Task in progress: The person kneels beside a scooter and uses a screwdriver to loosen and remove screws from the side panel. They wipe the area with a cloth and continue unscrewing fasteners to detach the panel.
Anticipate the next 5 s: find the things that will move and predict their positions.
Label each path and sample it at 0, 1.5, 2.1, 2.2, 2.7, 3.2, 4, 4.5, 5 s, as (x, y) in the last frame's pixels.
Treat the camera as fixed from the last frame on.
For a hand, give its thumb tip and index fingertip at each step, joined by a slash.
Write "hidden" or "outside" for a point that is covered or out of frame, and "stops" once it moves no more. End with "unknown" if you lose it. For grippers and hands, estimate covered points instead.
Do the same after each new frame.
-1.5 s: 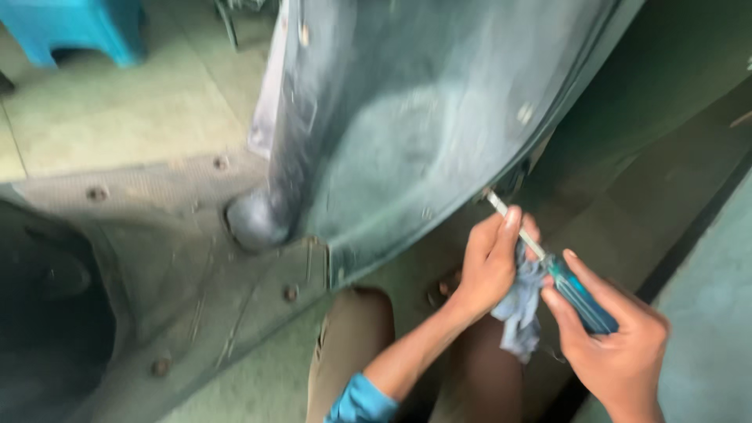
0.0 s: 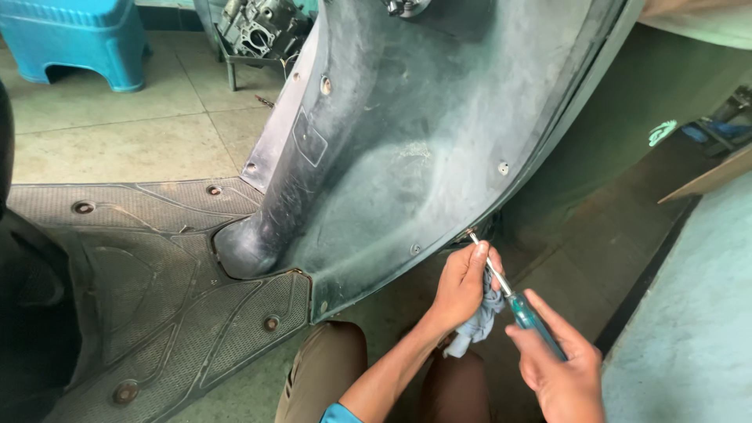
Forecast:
teal-handled screwdriver: (515, 301) (515, 305) (523, 308) (522, 310) (524, 317) (528, 316) (539, 308) (538, 305) (530, 304)
light blue cloth: (479, 315) (493, 316) (494, 331) (491, 321) (487, 319) (490, 315) (492, 316) (493, 304) (484, 307)
left hand: (483, 243)/(498, 270) (497, 266)/(503, 287) (498, 262)/(503, 281) (501, 263)/(506, 284) (498, 264)/(503, 288) (498, 258)/(505, 281) (500, 249)/(507, 278) (499, 240)/(507, 270) (489, 239)/(501, 266)
right hand: (540, 326)/(531, 294) (522, 330)/(535, 312) (532, 339)/(548, 301) (531, 339)/(536, 301) (531, 340)/(532, 300) (560, 321)/(538, 299) (535, 330)/(543, 293) (536, 336)/(548, 301) (531, 330)/(550, 291)

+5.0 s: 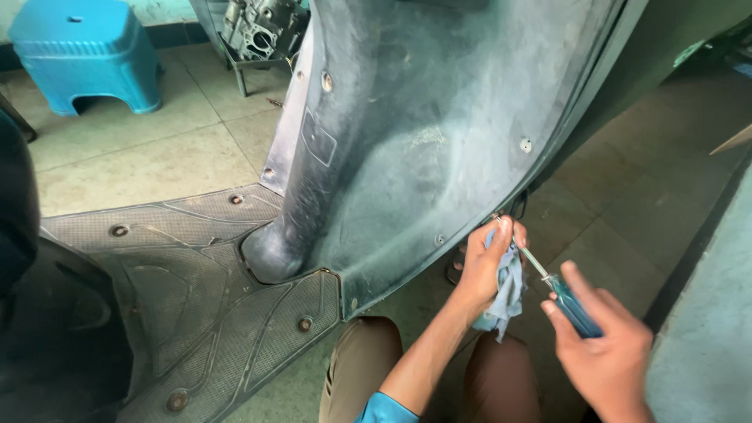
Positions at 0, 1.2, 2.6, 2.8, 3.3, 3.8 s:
teal-handled screwdriver: (553, 283) (555, 297) (545, 290) (555, 294) (552, 295) (584, 306)
light blue cloth: (505, 290) (510, 292) (543, 322) (539, 313) (522, 310) (543, 302)
left hand: (504, 220)/(519, 246) (510, 229)/(527, 258) (526, 243)/(535, 271) (529, 247)/(539, 271) (515, 243)/(527, 267) (545, 255)/(532, 259)
right hand: (557, 309)/(574, 268) (576, 310)/(566, 283) (560, 324)/(560, 287) (565, 315)/(562, 292) (550, 329)/(558, 296) (588, 325)/(609, 293)

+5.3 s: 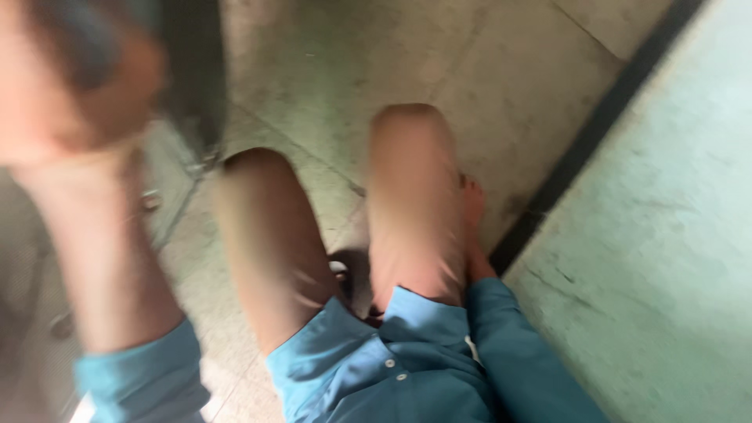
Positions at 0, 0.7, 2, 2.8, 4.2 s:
light blue cloth: (88, 41) (247, 151) (196, 99) (211, 112) (198, 113)
gray screwdriver: hidden (458, 90) (260, 59) (271, 73) (272, 4)
left hand: (82, 63)/(50, 18) (231, 40)/(229, 17) outside outside/(152, 5) outside/(115, 4)
right hand: (459, 186)/(462, 180) (488, 106)/(485, 96) (256, 75)/(218, 20) (254, 75)/(236, 55) (297, 76)/(315, 90)

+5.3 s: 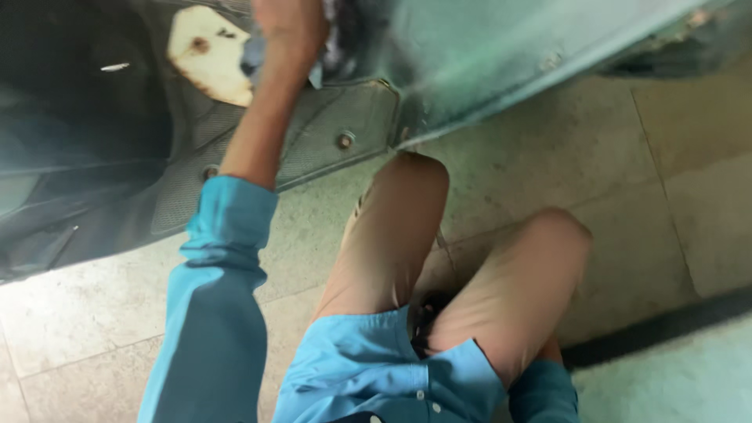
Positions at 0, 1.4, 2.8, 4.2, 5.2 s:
light blue cloth: (254, 59) (553, 220) (642, 161) (673, 252) (668, 240)
left hand: (310, 14)/(309, 4) (599, 223)/(567, 211) (750, 114)/(721, 125) outside (745, 120)/(746, 183)
right hand: (580, 271)/(584, 275) outside (739, 328)/outside outside outside

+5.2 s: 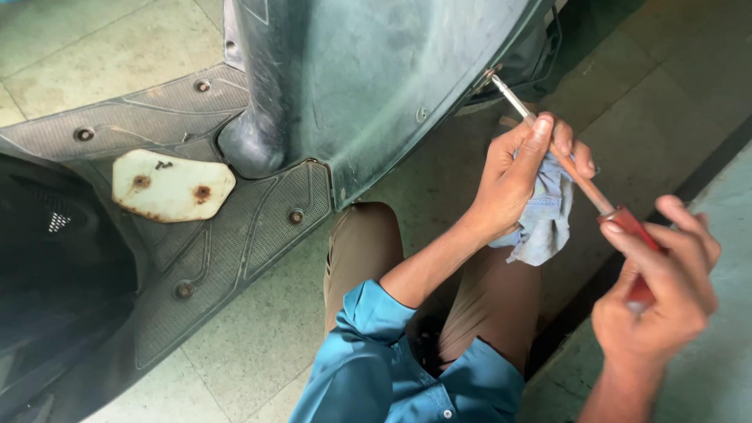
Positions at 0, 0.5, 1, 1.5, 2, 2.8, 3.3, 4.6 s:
light blue cloth: (541, 211) (544, 209) (559, 250) (557, 235) (556, 223) (543, 206) (540, 196) (539, 172)
red T-handle screwdriver: (587, 188) (603, 190) (573, 201) (587, 190) (580, 198) (580, 195) (579, 191) (591, 175)
left hand: (542, 124)/(563, 160) (543, 122)/(567, 159) (526, 175)/(577, 189) (564, 200)/(579, 160) (583, 179)/(584, 193) (566, 158)/(572, 182) (555, 150)/(562, 168) (550, 122)/(562, 144)
right hand: (630, 239)/(634, 217) (653, 269)/outside (610, 253)/(627, 214) (622, 211)/(619, 206) (623, 260)/(624, 240) (666, 255)/(714, 222) (688, 280)/(722, 240) (636, 259)/(624, 231)

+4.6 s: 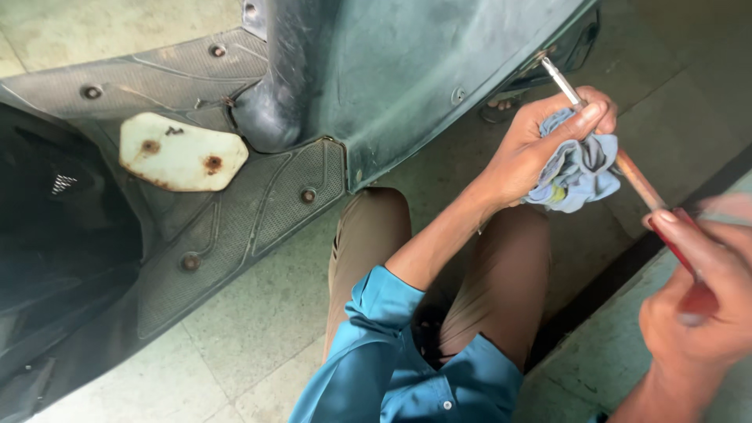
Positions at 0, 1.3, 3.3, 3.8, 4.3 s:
light blue cloth: (573, 167) (586, 143) (599, 137) (593, 142) (587, 143)
red T-handle screwdriver: (631, 174) (653, 165) (607, 70) (629, 118) (652, 169)
left hand: (595, 114)/(601, 139) (590, 87)/(614, 107) (606, 93)/(610, 78) (599, 92)/(606, 92) (589, 90)/(589, 117)
right hand: (667, 265)/(659, 235) (688, 277)/(693, 239) (730, 285)/(702, 258) unknown

